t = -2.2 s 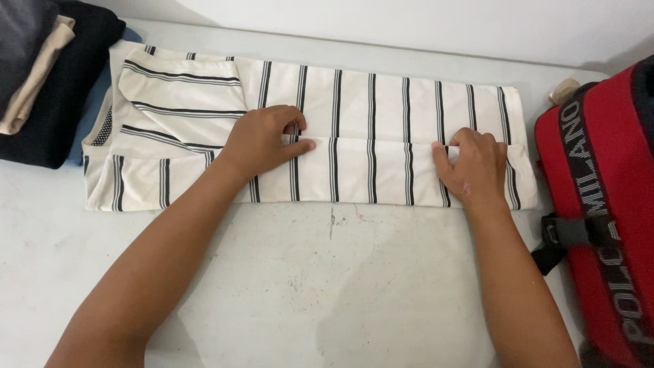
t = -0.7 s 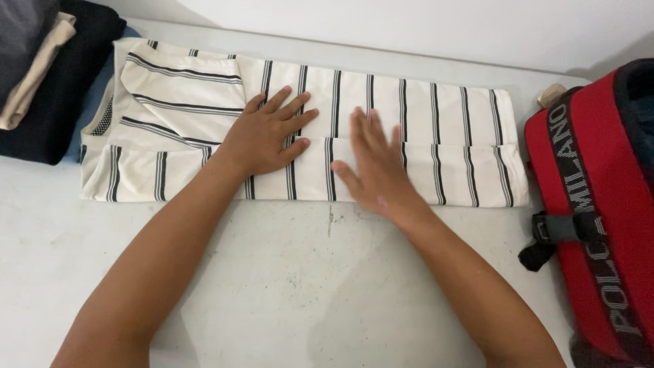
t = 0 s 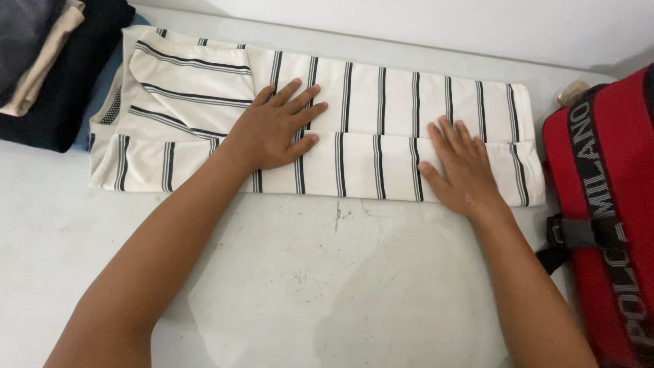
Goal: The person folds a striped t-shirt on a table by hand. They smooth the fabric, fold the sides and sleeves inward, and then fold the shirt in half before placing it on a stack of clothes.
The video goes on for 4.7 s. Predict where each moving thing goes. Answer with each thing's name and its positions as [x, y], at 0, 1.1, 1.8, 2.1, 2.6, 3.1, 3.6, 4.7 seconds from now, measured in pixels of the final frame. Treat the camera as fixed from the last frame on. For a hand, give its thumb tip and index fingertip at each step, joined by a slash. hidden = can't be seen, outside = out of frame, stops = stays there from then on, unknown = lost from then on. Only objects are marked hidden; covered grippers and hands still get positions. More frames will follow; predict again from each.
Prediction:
white t-shirt with black stripes: [319, 125] [319, 125] [319, 125] [319, 125] [319, 125] [319, 125] [319, 125] [329, 147]
left hand: [315, 137]/[322, 105] [269, 212]/[279, 165] [153, 189]/[118, 138] [173, 179]/[146, 147] [255, 181]/[239, 126] [261, 201]/[238, 126] [205, 189]/[190, 141] [155, 59]/[142, 38]
right hand: [421, 164]/[433, 126] [463, 170]/[479, 136] [474, 164]/[494, 133] [450, 170]/[471, 129] [292, 164]/[295, 116] [365, 114]/[372, 81] [406, 144]/[406, 114] [261, 69]/[266, 64]

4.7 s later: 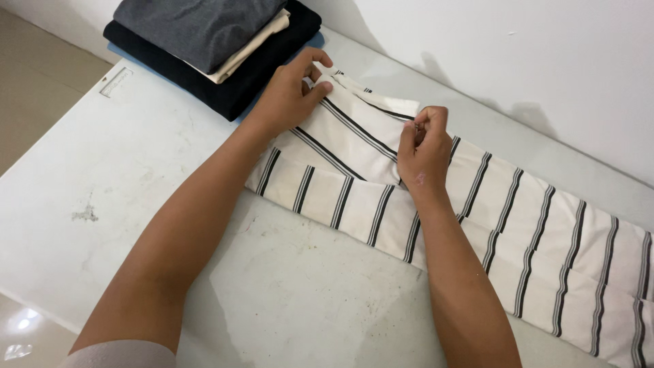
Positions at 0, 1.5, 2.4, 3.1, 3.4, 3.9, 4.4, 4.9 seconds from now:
white t-shirt with black stripes: [450, 213] [444, 211] [444, 211] [439, 205] [452, 213] [448, 216] [448, 216] [437, 205]
left hand: [330, 89]/[327, 70] [299, 184]/[293, 137] [310, 183]/[296, 138] [311, 73]/[297, 82] [323, 71]/[304, 61] [371, 112]/[356, 75] [395, 158]/[385, 108] [385, 155]/[378, 105]
right hand: [410, 121]/[418, 119] [315, 134]/[315, 94] [308, 122]/[311, 85] [352, 91]/[359, 64] [377, 65]/[389, 39] [478, 194]/[491, 165] [537, 238]/[559, 206] [591, 237]/[624, 216]

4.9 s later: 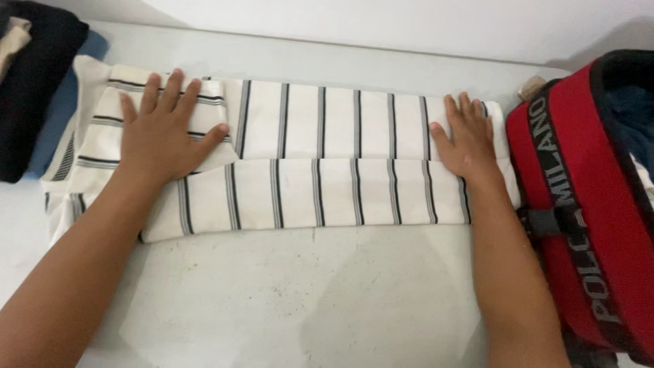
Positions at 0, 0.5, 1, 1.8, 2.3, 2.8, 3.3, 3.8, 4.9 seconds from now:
white t-shirt with black stripes: [296, 156] [300, 170] [296, 168] [296, 139] [295, 148] [295, 148] [296, 149] [288, 151] [293, 155]
left hand: [224, 130]/[193, 82] [223, 146]/[187, 96] [223, 138]/[188, 88] [209, 99]/[184, 57] [157, 110]/[121, 67] [175, 114]/[114, 62] [104, 63]/[98, 51] [123, 42]/[122, 36] [188, 93]/[152, 53]
right hand: [433, 125]/[450, 96] [428, 135]/[441, 105] [421, 134]/[436, 106] [441, 109]/[455, 78] [439, 120]/[452, 81] [440, 120]/[453, 84] [443, 119]/[457, 86] [444, 117]/[457, 88] [449, 111]/[461, 85]

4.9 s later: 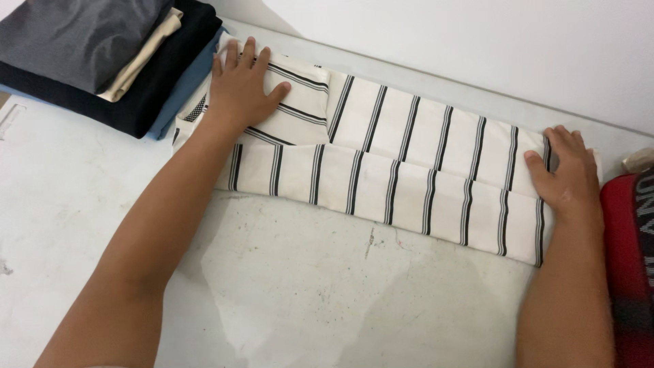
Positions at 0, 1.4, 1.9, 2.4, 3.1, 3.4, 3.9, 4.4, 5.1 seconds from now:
left hand: [286, 86]/[267, 47] [368, 177]/[368, 134] [423, 139]/[422, 103] [429, 144]/[424, 104] [427, 142]/[423, 103] [426, 143]/[422, 105] [424, 143]/[421, 105] [415, 147]/[411, 107] [409, 145]/[405, 107]
right hand: [530, 154]/[549, 131] [513, 156]/[541, 131] [426, 143]/[443, 105] [445, 136]/[473, 105] [530, 140]/[576, 123] [540, 138]/[586, 125] [493, 126]/[537, 97] [498, 166]/[523, 137] [537, 183]/[591, 167]

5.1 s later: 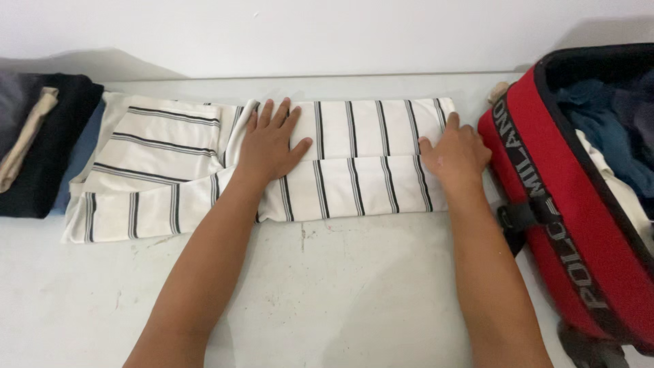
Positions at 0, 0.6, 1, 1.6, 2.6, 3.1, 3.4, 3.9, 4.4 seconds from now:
white t-shirt with black stripes: [278, 166] [275, 167] [273, 166] [279, 172] [213, 161] [211, 169] [211, 169] [223, 174] [243, 187]
left hand: [309, 141]/[296, 108] [305, 143]/[293, 110] [305, 141]/[292, 110] [318, 144]/[300, 113] [218, 166]/[192, 133] [208, 153]/[189, 128] [248, 196]/[245, 163] [231, 224]/[238, 171] [205, 212]/[223, 151]
right hand: [423, 142]/[457, 117] [433, 156]/[446, 149] [428, 170]/[437, 145] [458, 125]/[448, 116] [236, 161]/[247, 122] [238, 139]/[240, 115] [261, 159]/[246, 126] [285, 159]/[277, 126] [309, 217]/[318, 173]

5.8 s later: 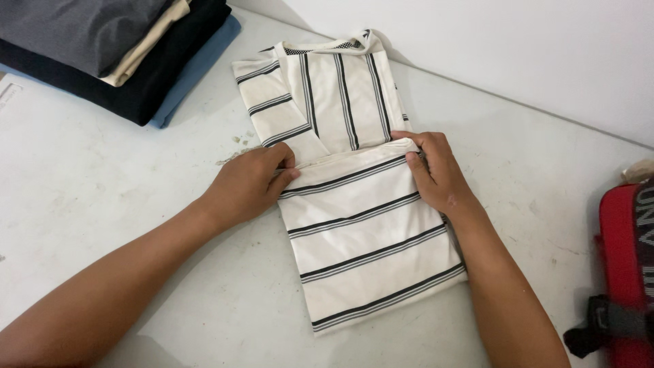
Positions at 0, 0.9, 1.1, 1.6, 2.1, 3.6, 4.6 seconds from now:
left hand: [298, 173]/[287, 170] [304, 159]/[297, 147] [302, 178]/[301, 152] [337, 272]/[341, 194] [333, 244]/[324, 171] [335, 322]/[348, 278] [362, 135]/[357, 105]
right hand: [408, 154]/[404, 145] [423, 154]/[435, 129] [418, 177]/[433, 143] [368, 225]/[383, 176] [378, 212]/[389, 166] [383, 212]/[397, 173] [383, 225]/[386, 173]

